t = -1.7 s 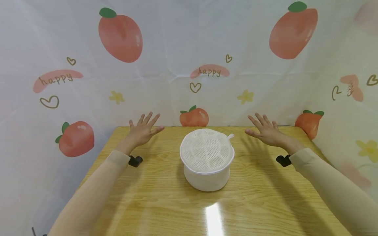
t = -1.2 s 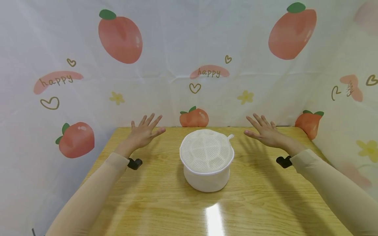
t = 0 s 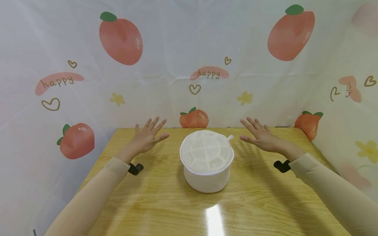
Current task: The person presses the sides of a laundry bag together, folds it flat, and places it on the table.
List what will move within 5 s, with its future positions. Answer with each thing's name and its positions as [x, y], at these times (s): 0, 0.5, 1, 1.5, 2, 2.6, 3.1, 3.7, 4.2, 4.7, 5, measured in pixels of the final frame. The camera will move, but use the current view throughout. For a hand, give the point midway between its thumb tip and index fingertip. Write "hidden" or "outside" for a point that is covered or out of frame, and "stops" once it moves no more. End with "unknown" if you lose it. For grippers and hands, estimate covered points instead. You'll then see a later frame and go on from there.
right hand: [240, 129] [238, 131] [236, 133] [235, 133] [236, 131] [236, 131] [233, 133] [229, 137] [228, 140] [226, 142] [222, 146]

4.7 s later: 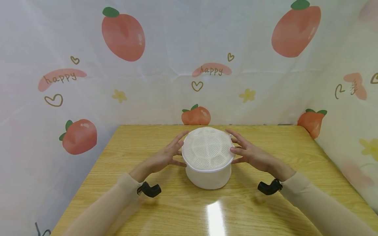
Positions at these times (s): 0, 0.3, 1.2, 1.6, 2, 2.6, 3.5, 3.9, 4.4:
left hand: [183, 137] [189, 139] [202, 150] [203, 151] [194, 149] [187, 160] [199, 162] [200, 162] [190, 158]
right hand: [227, 140] [224, 143] [216, 151] [214, 153] [220, 145] [215, 135] [208, 151] [208, 153] [217, 149]

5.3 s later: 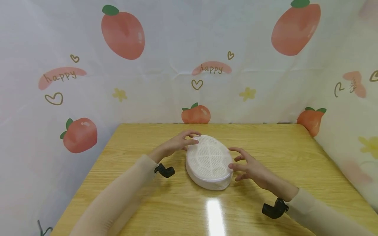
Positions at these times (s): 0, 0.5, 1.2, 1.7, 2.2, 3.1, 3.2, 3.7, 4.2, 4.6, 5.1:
left hand: [198, 139] [203, 141] [208, 151] [208, 152] [206, 150] [198, 146] [199, 146] [200, 143] [202, 144] [205, 155] unknown
right hand: [229, 157] [221, 162] [213, 165] [212, 165] [214, 164] [226, 151] [225, 149] [221, 146] [216, 150] [213, 156] [212, 161]

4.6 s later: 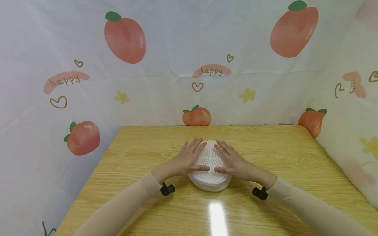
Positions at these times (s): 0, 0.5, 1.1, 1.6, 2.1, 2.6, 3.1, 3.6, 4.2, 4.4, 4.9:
right hand: [214, 157] [213, 162] [213, 165] [212, 166] [213, 167] [212, 168] [212, 167] [213, 164] [219, 150] [221, 145] [211, 143]

